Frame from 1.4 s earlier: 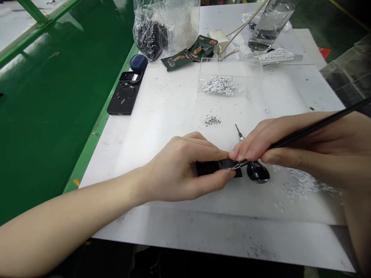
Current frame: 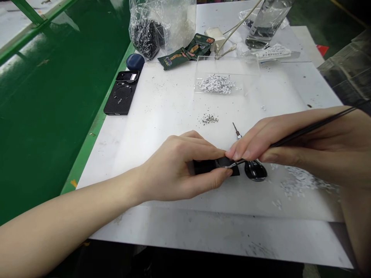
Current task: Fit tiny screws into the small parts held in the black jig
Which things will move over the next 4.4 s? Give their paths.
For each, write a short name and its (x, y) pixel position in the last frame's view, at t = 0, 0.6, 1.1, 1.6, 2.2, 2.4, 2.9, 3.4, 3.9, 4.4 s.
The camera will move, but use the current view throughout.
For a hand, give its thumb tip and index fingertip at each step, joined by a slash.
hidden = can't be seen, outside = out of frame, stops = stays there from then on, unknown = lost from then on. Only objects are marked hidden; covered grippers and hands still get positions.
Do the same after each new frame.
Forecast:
black tweezers: (304, 131) (299, 133) (304, 138) (329, 126) (271, 149) stops
screwdriver with black bulb handle: (249, 159) (249, 159) (249, 159) (249, 159) (249, 159) (251, 158) hidden (269, 132) (290, 127) (255, 160)
left hand: (232, 175)/(232, 170) (233, 175)/(229, 179) (234, 175)/(233, 180) (227, 173)/(238, 163) (225, 174)/(233, 161) (225, 174)/(235, 165) (224, 174)/(229, 174) (224, 173)/(229, 173) (226, 172)/(239, 155) (229, 173)/(239, 181)
right hand: (252, 159)/(244, 161) (254, 159)/(246, 159) (258, 162)/(247, 164) (273, 129)/(261, 123) (236, 147)/(228, 133) (240, 154)/(227, 143) (250, 149)/(259, 138) (249, 147)/(254, 142) (274, 124)/(271, 122) (255, 137)/(254, 140)

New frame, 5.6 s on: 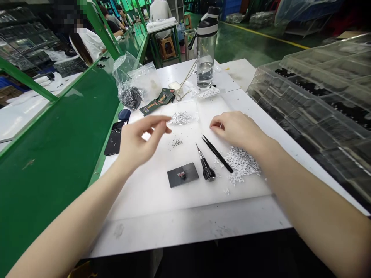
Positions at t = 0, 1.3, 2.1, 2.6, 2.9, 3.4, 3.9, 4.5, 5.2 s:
black tweezers: (218, 154) (218, 154) (218, 154) (218, 154) (222, 156) (194, 114) (204, 133) (199, 136) (198, 138)
left hand: (166, 127)/(173, 124) (184, 172)/(186, 165) (185, 179)/(185, 180) (186, 179)/(192, 174) (185, 178)/(192, 175) (185, 178)/(190, 179) (185, 179)/(190, 172) stops
right hand: (212, 128)/(212, 130) (181, 167)/(176, 169) (189, 176)/(193, 171) (203, 150)/(212, 144) (210, 148)/(209, 142) (187, 129)/(180, 132) (182, 135)/(185, 142) (180, 144)/(181, 141) (181, 145)/(181, 145)

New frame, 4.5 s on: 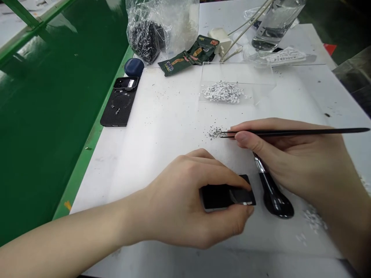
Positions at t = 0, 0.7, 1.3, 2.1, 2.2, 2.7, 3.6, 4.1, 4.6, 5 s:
right hand: (237, 136)/(234, 131) (236, 139)/(232, 137) (237, 138)/(231, 133) (236, 139)/(229, 133) (236, 140)/(229, 134) (233, 139)/(227, 136) (236, 138)/(230, 135) stops

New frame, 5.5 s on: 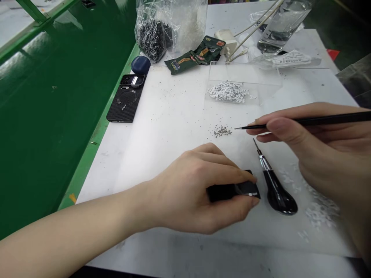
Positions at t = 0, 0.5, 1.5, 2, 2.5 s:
black tweezers: (315, 144) (363, 167) hidden hidden (344, 176)
left hand: (257, 204)/(258, 190) (253, 194)/(245, 192) (255, 195)/(242, 203) (256, 196)/(247, 206) (256, 196)/(249, 201)

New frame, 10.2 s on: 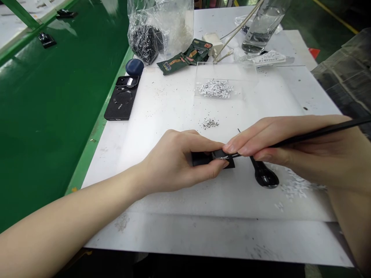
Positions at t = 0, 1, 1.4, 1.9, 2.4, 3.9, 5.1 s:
black tweezers: (304, 137) (299, 142) (295, 136) (297, 143) (296, 140) (295, 132) (291, 134)
right hand: (248, 156)/(240, 157) (250, 159)/(244, 156) (247, 154)/(242, 152) (249, 158)/(242, 154) (253, 159)/(246, 155) (249, 150)/(244, 149) (249, 152)/(243, 149)

